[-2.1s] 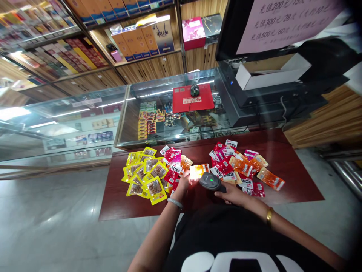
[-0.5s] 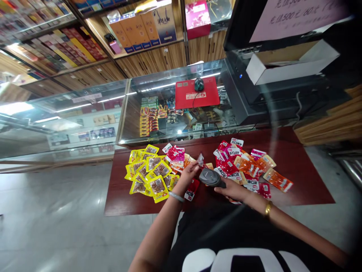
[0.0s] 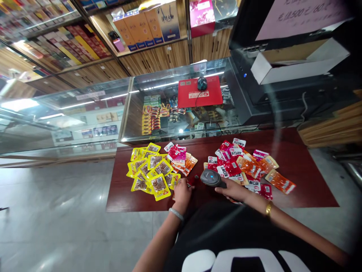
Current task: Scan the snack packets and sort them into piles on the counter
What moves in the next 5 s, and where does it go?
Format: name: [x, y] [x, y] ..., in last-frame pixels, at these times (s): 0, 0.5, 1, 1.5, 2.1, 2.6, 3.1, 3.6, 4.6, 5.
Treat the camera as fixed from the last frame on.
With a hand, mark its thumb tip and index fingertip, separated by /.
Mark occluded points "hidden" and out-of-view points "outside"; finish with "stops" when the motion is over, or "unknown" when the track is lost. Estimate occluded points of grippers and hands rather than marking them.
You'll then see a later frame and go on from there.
handheld barcode scanner: [211, 178] [213, 177] [207, 173] [206, 169] [208, 171] [207, 172] [210, 167] [211, 168] [207, 168] [204, 167]
red snack packet: [190, 185] [201, 173] hidden hidden hidden hidden hidden hidden hidden hidden
pink snack packet: [180, 156] [180, 156] [180, 156] [188, 159] [212, 156] [212, 156] [212, 156] [212, 156] hidden hidden
orange snack packet: [189, 163] [189, 163] [189, 163] [189, 163] [189, 163] [189, 163] [195, 161] [193, 162] [214, 159] [214, 159]
left hand: [193, 187]/[188, 182] [203, 179]/[201, 175] [182, 161]/[173, 160] [182, 162]/[182, 164] [199, 162]/[198, 161] [183, 167]/[178, 161] [194, 171]/[188, 166] [199, 172]/[196, 164] [202, 172]/[200, 164] [178, 160]/[169, 151]
right hand: [214, 189]/[212, 183] [216, 188]/[213, 181] [209, 184]/[208, 180] [207, 179]/[208, 177] [210, 182]/[210, 180] [209, 182]/[209, 179] [211, 177]/[211, 175] [212, 178]/[213, 176] [209, 178]/[209, 176] [205, 176]/[206, 174]

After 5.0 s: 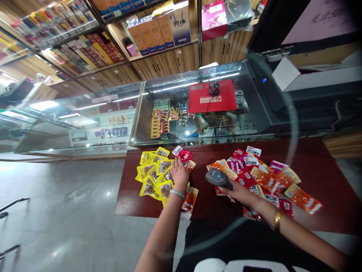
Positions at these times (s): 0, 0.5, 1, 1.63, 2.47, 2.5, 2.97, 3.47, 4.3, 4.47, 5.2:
handheld barcode scanner: [217, 178] [208, 165] [214, 168] [214, 174] [219, 171] [218, 171] [218, 174] [222, 178] [218, 191] [221, 193] [224, 195]
red snack packet: [181, 153] [182, 151] [194, 157] hidden hidden hidden hidden hidden hidden hidden hidden
red snack packet: [188, 157] [188, 157] [187, 157] [186, 156] [203, 167] [204, 171] [204, 178] stops
orange snack packet: [190, 166] [190, 166] [190, 166] [190, 166] [190, 166] [190, 166] [195, 164] [208, 169] [226, 170] stops
orange snack packet: [189, 201] [189, 201] [189, 201] [189, 201] [189, 201] [189, 201] [189, 201] [193, 195] [199, 186] [203, 184] [247, 180]
left hand: [187, 167]/[179, 157] [184, 157]/[177, 146] [191, 158]/[188, 159] [190, 162]/[184, 157] [203, 171]/[199, 167] [204, 172]/[200, 168] [194, 171]/[188, 165] [212, 176]/[209, 170] [203, 194]/[195, 188] [206, 191]/[199, 185] [190, 196]/[183, 189]
right hand: [219, 188]/[218, 185] [209, 175]/[208, 171] [216, 177]/[214, 173] [217, 184]/[217, 182] [221, 181]/[219, 179] [220, 182]/[218, 180] [221, 185]/[220, 181] [225, 191]/[224, 188] [223, 206]/[219, 196] [226, 208]/[221, 197] [231, 210]/[227, 205]

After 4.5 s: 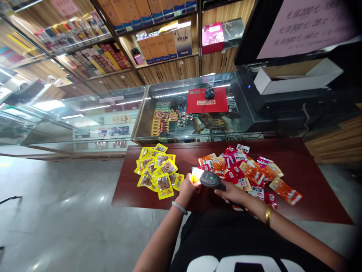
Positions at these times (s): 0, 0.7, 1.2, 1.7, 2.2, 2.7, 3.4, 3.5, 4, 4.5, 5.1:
handheld barcode scanner: [210, 181] [213, 181] [194, 185] [182, 186] [192, 178] [191, 175] [194, 173] [193, 174] [193, 175] [191, 178] [191, 175]
orange snack packet: [196, 177] [237, 174] stops
yellow snack packet: [164, 186] [164, 186] [165, 187] [167, 186] [178, 173] [192, 163] hidden hidden hidden hidden hidden
yellow snack packet: [169, 168] [169, 168] [169, 168] [169, 168] [169, 168] [167, 168] [193, 163] stops
yellow snack packet: [177, 181] [177, 181] [177, 181] [177, 181] [177, 181] [177, 181] [177, 181] [177, 181] [174, 174] [179, 164] [185, 152]
left hand: [199, 183]/[193, 178] [184, 187]/[177, 180] [163, 188]/[154, 183] [167, 192]/[165, 186] [179, 181]/[178, 175] [165, 174]/[160, 166] [181, 176]/[180, 168] [174, 178]/[175, 170] [174, 172]/[172, 171] [180, 163]/[179, 164] [163, 162]/[164, 158]
right hand: [213, 191]/[211, 185] [218, 192]/[216, 191] [196, 196]/[198, 194] [182, 198]/[185, 190] [191, 188]/[194, 183] [190, 184]/[194, 183] [194, 183]/[197, 181] [193, 184]/[196, 182] [194, 185]/[196, 184] [192, 189]/[194, 187] [191, 184]/[194, 182]

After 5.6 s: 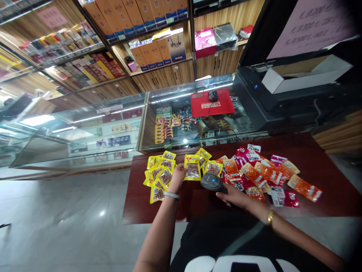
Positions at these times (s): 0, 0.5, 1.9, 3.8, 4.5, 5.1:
handheld barcode scanner: [212, 182] [214, 180] [203, 179] [191, 191] [199, 180] [202, 177]
yellow snack packet: [192, 168] [214, 167] [214, 167] hidden hidden hidden
yellow snack packet: [165, 178] [165, 178] [165, 178] [176, 193] [213, 172] [213, 172]
left hand: [190, 166]/[189, 167] [194, 166]/[190, 164] [188, 182]/[183, 179] [175, 189]/[170, 188] unknown
right hand: [216, 194]/[214, 191] [217, 192]/[217, 190] [205, 189]/[206, 187] [195, 204]/[196, 198] [203, 191]/[201, 186] [205, 189]/[205, 186]

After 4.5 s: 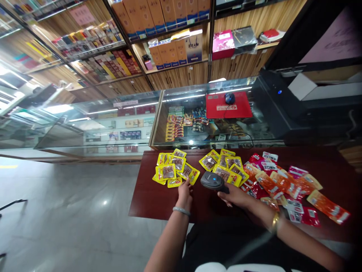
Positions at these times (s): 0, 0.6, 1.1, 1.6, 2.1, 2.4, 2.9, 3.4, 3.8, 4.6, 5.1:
handheld barcode scanner: [212, 181] [215, 179] [219, 176] [203, 183] [199, 185] [204, 185] [211, 181] [206, 180] [206, 178] [206, 173] [210, 169]
yellow snack packet: [193, 174] [197, 174] [202, 174] [222, 177] [222, 177] [222, 177] hidden hidden hidden hidden hidden
yellow snack packet: [166, 172] [166, 172] [166, 172] [168, 172] [179, 186] [181, 181] [197, 175] [206, 166] [206, 166] hidden hidden
yellow snack packet: [177, 163] [177, 163] [177, 163] [177, 163] [177, 163] [177, 163] [177, 163] [178, 162] [178, 163] [212, 162] hidden
yellow snack packet: [179, 153] [179, 153] [179, 153] [179, 153] [179, 153] [179, 153] [179, 153] [179, 153] [179, 153] [178, 156] [188, 162]
right hand: [216, 193]/[213, 188] [219, 191]/[217, 189] [222, 187]/[222, 188] [206, 196]/[208, 193] [203, 197]/[205, 195] [208, 196]/[209, 194] [214, 194]/[213, 191] [210, 191]/[210, 190] [209, 189]/[210, 188] [209, 183]/[210, 183] [212, 177]/[214, 179]

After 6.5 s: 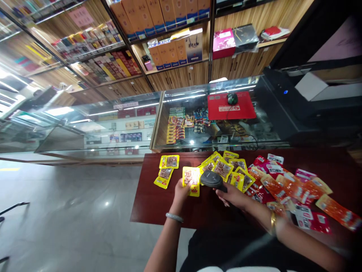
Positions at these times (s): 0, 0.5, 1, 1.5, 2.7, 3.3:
handheld barcode scanner: [212, 180] [193, 183] [188, 182] [196, 182] [211, 186] [237, 211]
yellow snack packet: [191, 181] [218, 171] stops
yellow snack packet: [163, 177] [164, 176] [170, 188] [188, 188] [207, 199] hidden
yellow snack packet: [170, 162] [170, 162] [170, 162] [170, 162] [190, 183] [213, 194]
left hand: [193, 183]/[190, 181] [173, 176]/[169, 174] [173, 184]/[171, 184] [188, 186]/[186, 184] [191, 185]/[185, 182] [203, 194]/[200, 189]
right hand: [216, 190]/[216, 191] [196, 194]/[199, 193] [190, 193]/[193, 191] [199, 194]/[198, 191] [214, 199]/[212, 192] [240, 226]/[237, 215]

